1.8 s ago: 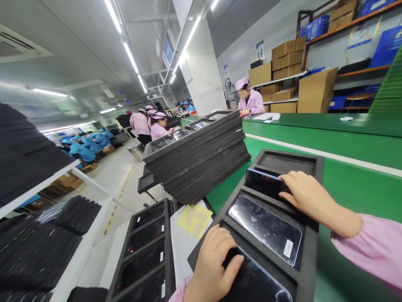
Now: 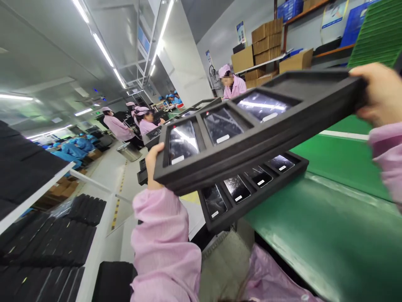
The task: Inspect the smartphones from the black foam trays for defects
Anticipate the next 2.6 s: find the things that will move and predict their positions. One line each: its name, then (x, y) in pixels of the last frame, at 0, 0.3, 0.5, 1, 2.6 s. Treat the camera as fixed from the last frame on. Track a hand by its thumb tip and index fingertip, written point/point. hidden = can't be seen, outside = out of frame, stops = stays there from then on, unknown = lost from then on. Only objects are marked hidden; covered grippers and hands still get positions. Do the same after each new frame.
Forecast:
black foam tray: (251, 126) (308, 152) outside outside outside
blue smartphone: (183, 143) (230, 162) (288, 185) (322, 233) (356, 231)
blue smartphone: (222, 126) (276, 149) (397, 202) outside outside
blue smartphone: (263, 107) (331, 126) outside outside outside

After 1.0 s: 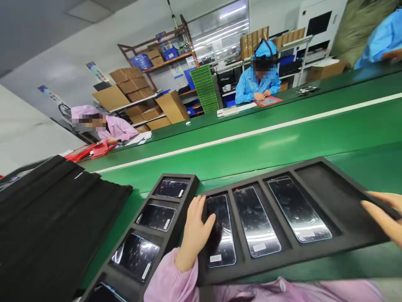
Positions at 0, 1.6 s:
blue smartphone: (219, 231) (222, 219)
left hand: (212, 215)/(205, 198) (250, 210)/(251, 205)

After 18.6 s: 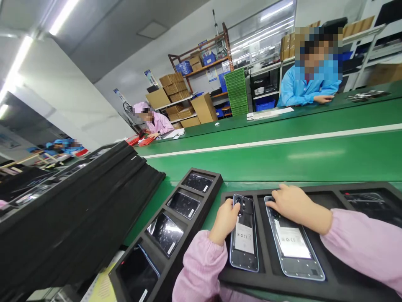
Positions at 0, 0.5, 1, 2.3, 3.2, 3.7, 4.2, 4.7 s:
blue smartphone: (244, 233) (237, 227) (233, 231) outside (282, 241) (281, 238) (286, 233) (316, 265)
blue smartphone: (293, 239) (293, 239) hidden (306, 275) (285, 241) (288, 253) (294, 238) (311, 259)
blue smartphone: (295, 242) (295, 242) hidden (302, 259) (291, 241) (292, 249) (300, 237) (307, 246)
left hand: (234, 203)/(236, 208) (226, 199)/(224, 205) (219, 200)/(218, 205) outside/(293, 251) (268, 189)/(273, 191) (269, 190)/(276, 195) (276, 194)/(277, 192) (304, 270)/(291, 240)

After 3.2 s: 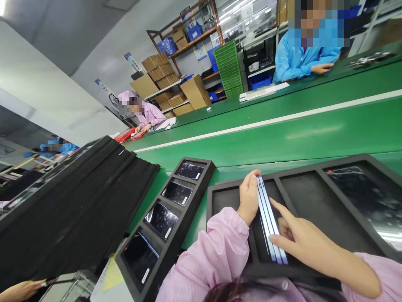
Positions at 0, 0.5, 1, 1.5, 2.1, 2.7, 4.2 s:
blue smartphone: (265, 222) (265, 223) (270, 216) (290, 246) (303, 282) (302, 279) (269, 221)
blue smartphone: (271, 221) (273, 231) (279, 217) (291, 237) (299, 270) (300, 266) (274, 219)
blue smartphone: (276, 220) (274, 221) (283, 215) (285, 225) (294, 252) (292, 248) (279, 218)
left hand: (254, 173)/(260, 175) (255, 174)/(263, 178) (263, 177)/(264, 175) (282, 248)/(272, 221) (285, 265)/(280, 241) (285, 261)/(280, 238) (273, 224)/(283, 231)
right hand: (271, 234)/(263, 200) (279, 220)/(263, 204) (279, 235)/(269, 240) (278, 249)/(278, 226) (298, 281)/(291, 254) (297, 281)/(290, 251) (282, 180)/(274, 169)

